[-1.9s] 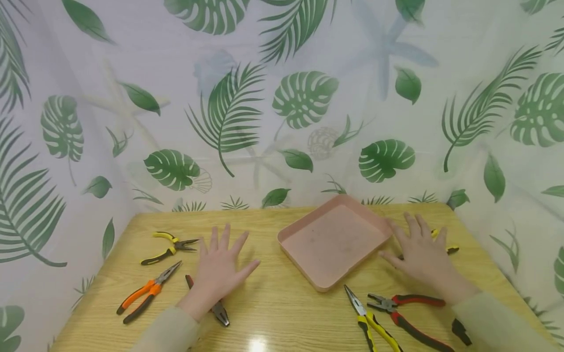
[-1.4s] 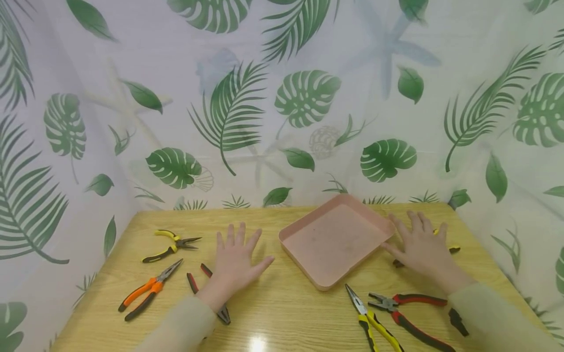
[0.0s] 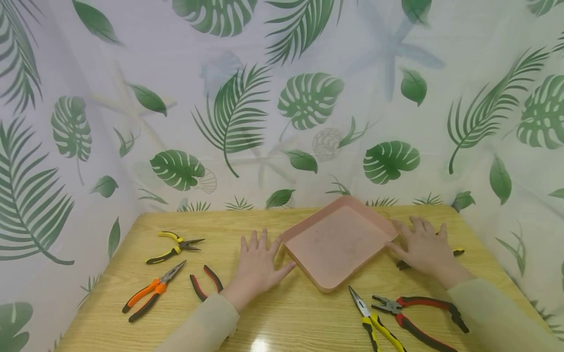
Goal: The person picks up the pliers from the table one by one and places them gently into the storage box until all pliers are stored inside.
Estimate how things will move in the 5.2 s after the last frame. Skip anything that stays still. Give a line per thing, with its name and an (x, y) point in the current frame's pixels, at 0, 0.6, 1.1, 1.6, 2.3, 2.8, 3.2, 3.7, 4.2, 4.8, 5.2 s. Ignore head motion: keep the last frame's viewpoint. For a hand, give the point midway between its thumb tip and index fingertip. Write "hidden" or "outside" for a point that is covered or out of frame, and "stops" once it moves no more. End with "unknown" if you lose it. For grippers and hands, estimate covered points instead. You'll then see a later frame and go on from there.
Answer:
pink rectangular tray: (339, 243) (333, 244) (326, 244) (321, 245) (313, 248) (311, 250) (310, 252) (307, 255) (301, 255) (297, 255) (294, 254)
right hand: (388, 227) (384, 231) (379, 236) (374, 239) (370, 243) (365, 241) (363, 241) (360, 242) (355, 242) (350, 245) (349, 250)

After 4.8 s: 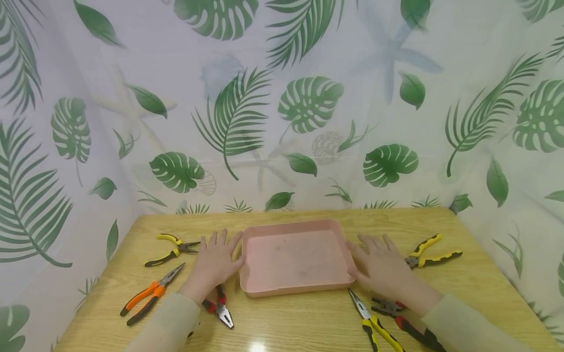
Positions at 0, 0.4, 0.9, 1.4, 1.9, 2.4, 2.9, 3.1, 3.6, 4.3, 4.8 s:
left hand: (255, 238) (254, 238) (252, 237) (250, 240) (251, 241) (250, 246) stops

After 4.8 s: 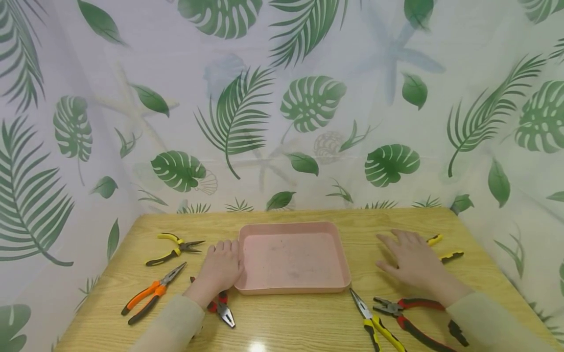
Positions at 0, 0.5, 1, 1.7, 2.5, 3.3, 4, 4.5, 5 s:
right hand: (377, 243) (385, 244) (393, 246) (400, 250) (418, 249) (415, 250) stops

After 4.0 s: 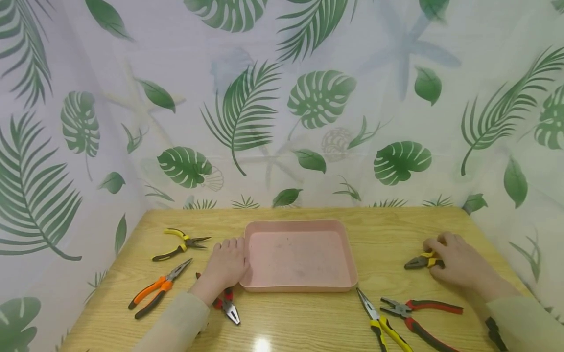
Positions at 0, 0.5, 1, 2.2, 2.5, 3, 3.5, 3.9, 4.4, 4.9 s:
yellow and black combination pliers: (434, 258) (434, 259) (432, 260) (428, 257) (425, 255) (415, 250) (398, 243) (387, 241) (373, 240) (361, 238)
right hand: (423, 253) (423, 254) (424, 254) (420, 248) (417, 245) (406, 242) (391, 237) (381, 235) (369, 233) (359, 232)

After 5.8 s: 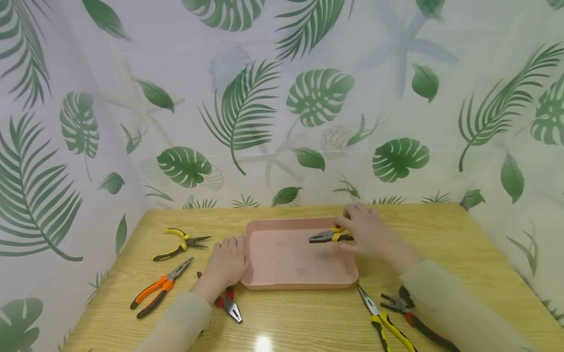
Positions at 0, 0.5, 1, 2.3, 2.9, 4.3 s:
yellow and black combination pliers: (341, 235) (333, 237) (327, 238) (310, 243) (308, 246) (307, 242)
right hand: (339, 230) (332, 233) (328, 234) (314, 239) (313, 241) (318, 235)

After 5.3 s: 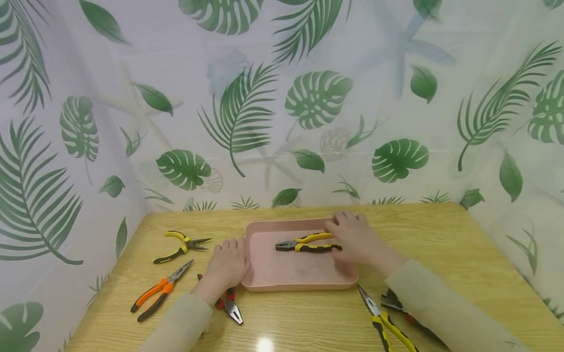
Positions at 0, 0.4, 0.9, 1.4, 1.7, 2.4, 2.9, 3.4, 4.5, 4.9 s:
right hand: (334, 236) (339, 233) (343, 234) (350, 237) (360, 239) (371, 239) (377, 246) (383, 249) (395, 269) (399, 277)

